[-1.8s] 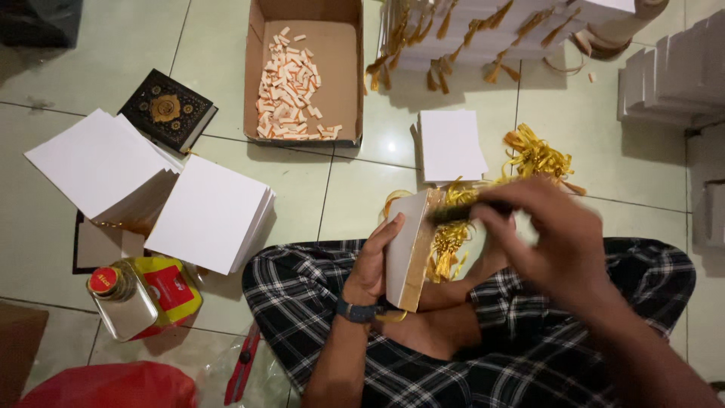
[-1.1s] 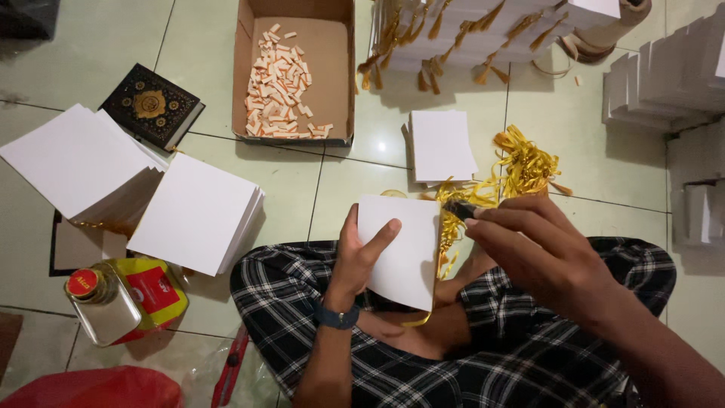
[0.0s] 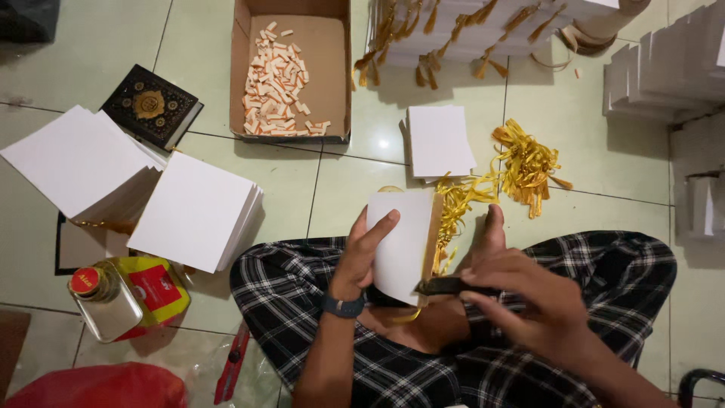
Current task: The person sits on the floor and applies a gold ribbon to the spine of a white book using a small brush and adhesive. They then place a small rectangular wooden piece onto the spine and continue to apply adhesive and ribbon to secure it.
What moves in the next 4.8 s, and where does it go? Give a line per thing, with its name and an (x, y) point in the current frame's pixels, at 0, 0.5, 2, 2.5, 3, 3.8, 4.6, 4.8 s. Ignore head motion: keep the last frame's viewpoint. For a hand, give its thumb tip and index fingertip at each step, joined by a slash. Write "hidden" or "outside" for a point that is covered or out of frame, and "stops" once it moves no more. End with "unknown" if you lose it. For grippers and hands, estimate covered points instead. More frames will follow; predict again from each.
white book block: (403, 246) (405, 250) (404, 256) (402, 255) (371, 228) (360, 211) (370, 215) (376, 220)
black glue spreader: (455, 286) (438, 258) (426, 286) (470, 186) (473, 223) (393, 291) (401, 267) (403, 244)
gold ribbon with tassel: (408, 316) (389, 318) (380, 323) (375, 322) (358, 297) (369, 265) (366, 249) (370, 248)
left hand: (395, 221)/(397, 206) (396, 221)/(407, 216) (397, 227)/(404, 219) (396, 224)/(409, 219) (358, 206)/(387, 211) (338, 201)/(364, 197) (352, 203)/(372, 204) (358, 204)/(385, 207)
right hand: (467, 307)/(469, 288) (445, 323)/(456, 293) (466, 399)/(430, 334) (481, 213)/(488, 206) (500, 231)/(506, 220) (417, 355)/(408, 321) (430, 307)/(422, 291) (427, 267)/(425, 265)

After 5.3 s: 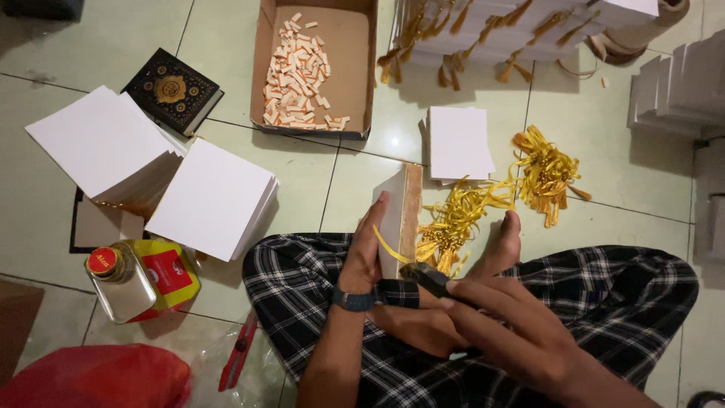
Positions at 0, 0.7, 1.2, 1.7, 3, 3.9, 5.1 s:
white book block: (399, 220) (408, 223) (415, 223) (417, 229) (419, 230) (426, 236) (426, 239)
black glue spreader: (432, 280) (435, 251) (389, 274) (413, 236) (447, 278) (434, 268) (431, 240)
gold ribbon with tassel: (390, 249) hidden hidden hidden (414, 248) (429, 247) (423, 274)
left hand: (385, 204)/(395, 200) (395, 206)/(395, 203) (403, 210)/(413, 205) (406, 212)/(417, 208) (410, 212)/(422, 212) (416, 215)/(429, 214) (421, 217)/(439, 230)
right hand: (468, 352)/(449, 311) (465, 276)/(468, 248) (416, 290)/(411, 271) (436, 255)/(438, 235) (479, 360)/(453, 303) (458, 278)/(444, 258) (440, 261)/(452, 245)

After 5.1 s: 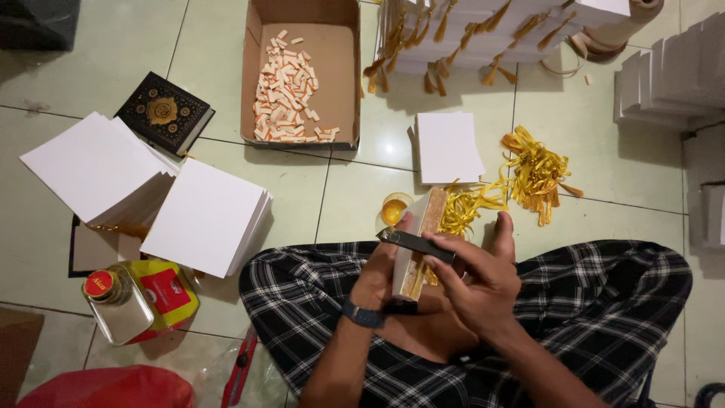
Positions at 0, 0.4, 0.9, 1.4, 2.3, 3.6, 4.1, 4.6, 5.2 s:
black glue spreader: (418, 245) (419, 243) (449, 226) (453, 291) (457, 239) (475, 243) (455, 268) (438, 273) (445, 248)
gold ribbon with tassel: (417, 278) (418, 278) (424, 268) (427, 260) (424, 274) (414, 262) (417, 263) (419, 270) (418, 285)
left hand: (411, 222)/(430, 234) (411, 225)/(433, 228) (414, 223)/(429, 227) (410, 224)/(424, 224) (412, 227)/(426, 223) (397, 220)/(412, 220) (402, 224)/(423, 225) (410, 224)/(426, 223) (416, 231)/(431, 229)
right hand: (428, 265)/(438, 248) (431, 264)/(439, 249) (465, 244)/(471, 228) (465, 309)/(458, 282) (472, 255)/(472, 227) (495, 260)/(488, 237) (480, 267)/(468, 260) (444, 279)/(434, 249) (450, 254)/(446, 220)

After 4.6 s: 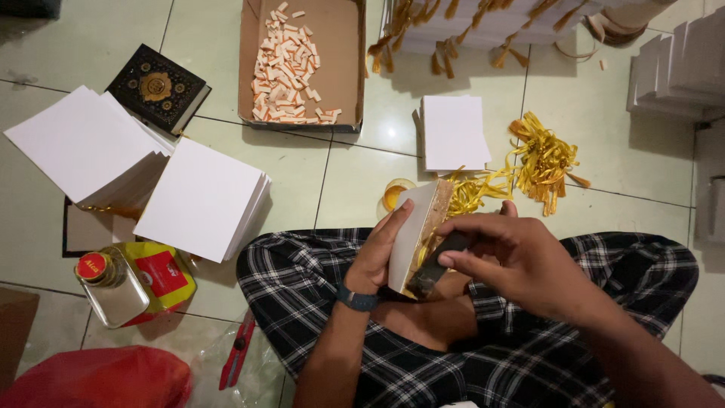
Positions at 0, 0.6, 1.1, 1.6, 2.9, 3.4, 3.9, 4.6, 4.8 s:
white book block: (418, 238) (419, 244) (420, 246) (414, 242) (352, 212) (362, 214) (366, 214) (364, 209) (359, 212)
black glue spreader: (439, 264) (448, 238) (466, 222) (519, 174) (420, 215) (415, 226) (412, 225) stops
gold ribbon with tassel: (419, 258) (418, 274) (422, 273) (418, 266) (352, 230) (363, 232) (367, 232) (370, 224) (364, 227)
left hand: (411, 212)/(427, 210) (417, 218)/(432, 217) (418, 218)/(432, 218) (408, 215)/(419, 212) (338, 190)/(350, 215) (346, 188)/(362, 215) (350, 188)/(368, 213) (340, 197)/(354, 189) (336, 197)/(368, 189)
right hand: (446, 271)/(436, 239) (453, 244)/(450, 209) (471, 227)/(471, 197) (529, 187)/(545, 159) (420, 245)/(438, 223) (406, 248)/(418, 237) (402, 244)/(416, 227) (403, 254)/(434, 221) (431, 240)/(445, 217)

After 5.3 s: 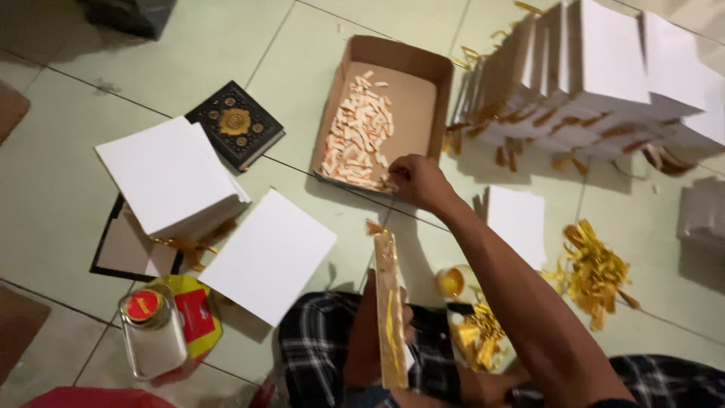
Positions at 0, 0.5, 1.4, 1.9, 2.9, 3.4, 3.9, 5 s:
white book block: (391, 308) (398, 299) (477, 393) (480, 393) (489, 399) (489, 403) (485, 406) (515, 392)
gold ribbon with tassel: (393, 323) (402, 315) outside outside outside outside outside (532, 344)
small cream and orange rectangular piece: hidden (412, 175) (579, 371) (571, 373) (575, 382) (579, 390) (574, 397) hidden
left hand: (370, 282)/(390, 285) (398, 310)/(377, 276) (483, 351)/(494, 340) (489, 352)/(496, 337) (498, 361)/(499, 334) (491, 360)/(497, 331) (478, 368)/(481, 327) (498, 398)/(503, 368)
right hand: (399, 184)/(392, 182) (409, 163)/(412, 165) (600, 391)/(586, 373) (590, 393)/(576, 379) (577, 391)/(571, 376) (585, 402)/(572, 387) (577, 405)/(573, 399) (588, 400)/(589, 359)

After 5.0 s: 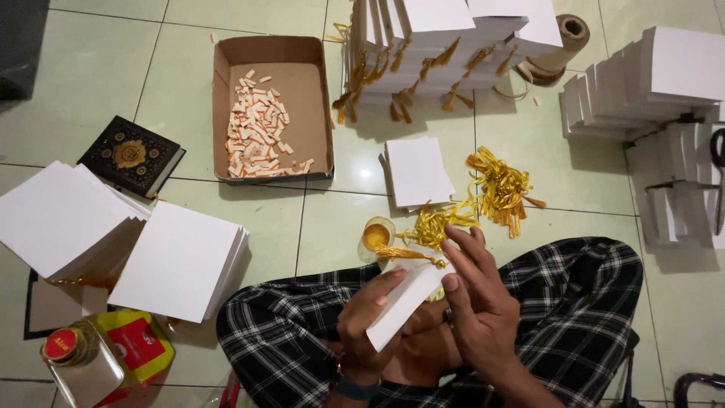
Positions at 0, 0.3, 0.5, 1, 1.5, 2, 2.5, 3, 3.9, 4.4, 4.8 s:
white book block: (408, 300) (406, 300) (407, 301) (404, 303) (351, 277) (309, 251) (309, 248) (334, 248) (351, 257) (354, 258) (357, 259)
gold ribbon with tassel: (413, 256) (411, 259) (409, 261) (408, 263) (350, 233) (344, 227) (344, 226) (347, 232) (356, 234) (362, 236) (364, 234)
small cream and orange rectangular piece: hidden hidden hidden hidden hidden (308, 208) (290, 204) (301, 195) (328, 199) (335, 199) (341, 203)
small cream and orange rectangular piece: hidden hidden hidden hidden hidden hidden hidden (368, 209) (364, 276) (365, 273) (366, 267)
left hand: (392, 310)/(397, 285) (378, 315)/(397, 293) (379, 328)/(390, 315) (377, 333)/(386, 316) (363, 285)/(350, 269) (290, 258)/(278, 249) (278, 254)/(270, 242) (301, 249)/(323, 232) (324, 250)/(358, 238) (328, 251)/(363, 242) (335, 253)/(363, 241)
right hand: (451, 283)/(447, 250) (449, 284)/(442, 251) (448, 283)/(441, 250) (445, 287)/(438, 253) (406, 223)/(390, 194) (286, 151)/(292, 159) (294, 153)/(299, 147) (375, 220)/(375, 217) (384, 287)/(375, 285) (384, 284)/(371, 275) (390, 276)/(370, 274)

